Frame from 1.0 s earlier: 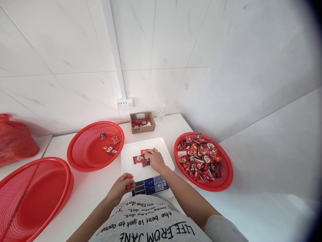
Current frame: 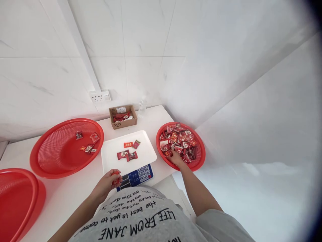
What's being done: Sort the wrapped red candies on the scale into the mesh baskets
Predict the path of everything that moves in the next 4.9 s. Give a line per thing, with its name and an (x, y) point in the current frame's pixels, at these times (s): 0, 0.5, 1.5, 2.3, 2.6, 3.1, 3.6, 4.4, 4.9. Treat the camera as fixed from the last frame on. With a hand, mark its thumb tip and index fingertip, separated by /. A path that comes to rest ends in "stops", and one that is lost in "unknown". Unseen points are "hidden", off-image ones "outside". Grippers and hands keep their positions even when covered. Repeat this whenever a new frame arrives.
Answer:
red candy with white logo: hidden hidden (168, 145) (129, 148) stops
left hand: (122, 174)/(120, 173) (123, 173)/(121, 174) (122, 174)/(121, 174) (116, 178)/(115, 177) (117, 178)/(115, 177) (117, 178)/(116, 177) (122, 160)/(123, 153) (120, 167)/(123, 159) (119, 173)/(118, 169)
right hand: (167, 155)/(170, 150) (166, 155)/(168, 155) (169, 147)/(168, 147) (132, 155)/(128, 151) (131, 161)/(128, 156) (135, 155)/(133, 148) (135, 155)/(133, 147) (129, 163)/(127, 153) (148, 152)/(147, 146)

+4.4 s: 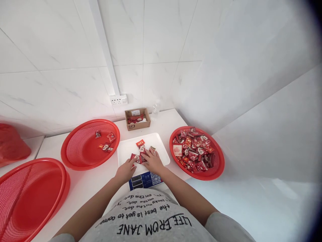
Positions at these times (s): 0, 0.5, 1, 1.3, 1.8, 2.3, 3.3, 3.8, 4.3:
orange candy packet: hidden (130, 171) (134, 173) (135, 173) (135, 174) (137, 174) (155, 169) (164, 169) (163, 171)
left hand: (135, 166)/(137, 159) (134, 171)/(134, 167) (139, 171)/(138, 170) (141, 171)/(140, 170) (142, 172)/(140, 171) (144, 172)/(142, 171) (162, 169)/(158, 169) (169, 172)/(167, 168) (169, 172)/(165, 169)
right hand: (142, 163)/(141, 154) (162, 154)/(160, 148) (181, 158)/(183, 153) (179, 159)/(181, 155) (184, 155)/(184, 156) unknown

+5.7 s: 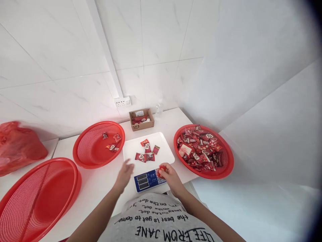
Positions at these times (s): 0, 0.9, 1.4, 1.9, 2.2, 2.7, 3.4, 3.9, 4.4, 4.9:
red mesh basket: (36, 200) (36, 200) (73, 165) (93, 145) (100, 141) stops
red mesh basket: (99, 145) (75, 170) (47, 199) stops
orange candy packet: (144, 143) (144, 143) (144, 143) (144, 143) (144, 143) (144, 143) (144, 143) (144, 143) (146, 142) (126, 140)
red candy with white logo: (140, 157) (140, 157) (140, 157) (140, 157) (140, 157) (142, 158) (105, 148) stops
dark red candy packet: (150, 157) (150, 157) (150, 157) (150, 157) (150, 157) (150, 157) (152, 160) (124, 147) (102, 136) (102, 136)
orange candy packet: (162, 169) (156, 181) (159, 178) (163, 171) (164, 165) (163, 161) (182, 154) stops
right hand: (159, 170)/(159, 168) (152, 181)/(154, 178) (155, 177)/(156, 175) (159, 170)/(159, 169) (162, 165)/(161, 163) (160, 162)/(160, 160) (180, 152)/(179, 150) stops

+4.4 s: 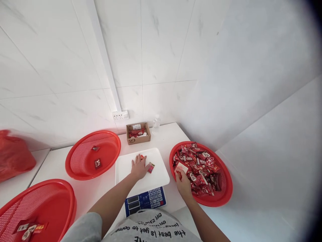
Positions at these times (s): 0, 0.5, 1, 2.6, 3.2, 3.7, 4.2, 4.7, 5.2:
orange candy packet: (141, 157) (120, 155) (97, 152) hidden hidden hidden hidden hidden hidden
orange candy packet: (179, 174) (179, 175) (179, 175) (136, 169) stops
red KitKat packet: hidden hidden hidden hidden hidden hidden hidden (154, 186) (141, 165)
red KitKat packet: hidden hidden hidden hidden hidden (207, 171) (214, 170) (160, 200) (167, 194)
left hand: (151, 164)/(147, 157) (149, 170)/(148, 169) (111, 163)/(108, 157) (140, 179)/(138, 180) (144, 184)/(143, 184) (146, 186)/(144, 186) (144, 187)/(143, 186) (154, 190)/(155, 184) (140, 169)/(139, 164)
right hand: (177, 172)/(175, 170) (177, 173)/(175, 171) (177, 173)/(175, 170) (194, 179)/(195, 169) (195, 184)/(194, 176) (205, 173)/(205, 173) (209, 170)/(210, 170) (159, 188)/(158, 187) (166, 185)/(165, 183)

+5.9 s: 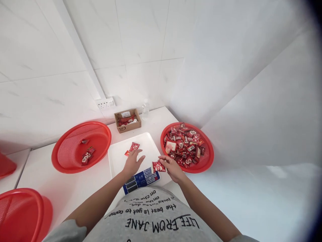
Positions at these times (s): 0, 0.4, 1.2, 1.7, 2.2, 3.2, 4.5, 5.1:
red KitKat packet: (158, 166) (148, 166) (132, 171) (132, 171) (132, 171) (133, 172) (130, 177) (125, 178)
left hand: (144, 155)/(143, 150) (148, 165)/(147, 161) (131, 167)/(131, 166) (131, 167)/(131, 167) (131, 167)/(131, 166) (132, 168)/(132, 168) (130, 172)/(130, 173) (124, 173)/(123, 174)
right hand: (160, 160)/(159, 158) (156, 159)/(155, 156) (185, 156)/(187, 154) (184, 154)/(186, 154) (189, 146)/(189, 149) (180, 157)/(183, 152) unknown

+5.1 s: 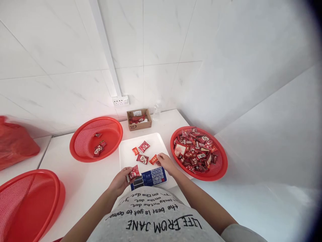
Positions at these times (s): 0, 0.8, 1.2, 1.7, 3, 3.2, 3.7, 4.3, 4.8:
red KitKat packet: (134, 173) (137, 170) (137, 170) (133, 166) (140, 158) stops
dark red candy with white logo: (142, 159) (142, 159) (142, 159) (142, 159) (147, 162) (148, 162) (151, 167) (147, 170) (147, 171)
orange candy packet: (154, 159) (150, 156) (148, 152) stops
left hand: (133, 168)/(132, 169) (135, 168)/(134, 168) (135, 168)/(134, 168) (131, 165)/(130, 165) (139, 164)/(139, 161) (139, 164)/(139, 160) (151, 162)/(154, 163) (147, 165)/(149, 164) (148, 166)/(149, 164)
right hand: (156, 156)/(156, 159) (154, 162)/(149, 158) (151, 160)/(147, 155) (147, 165)/(143, 161) (147, 165)/(147, 158) (146, 169)/(146, 158) (149, 172)/(147, 164) (190, 169)/(184, 163) (197, 160)/(193, 156)

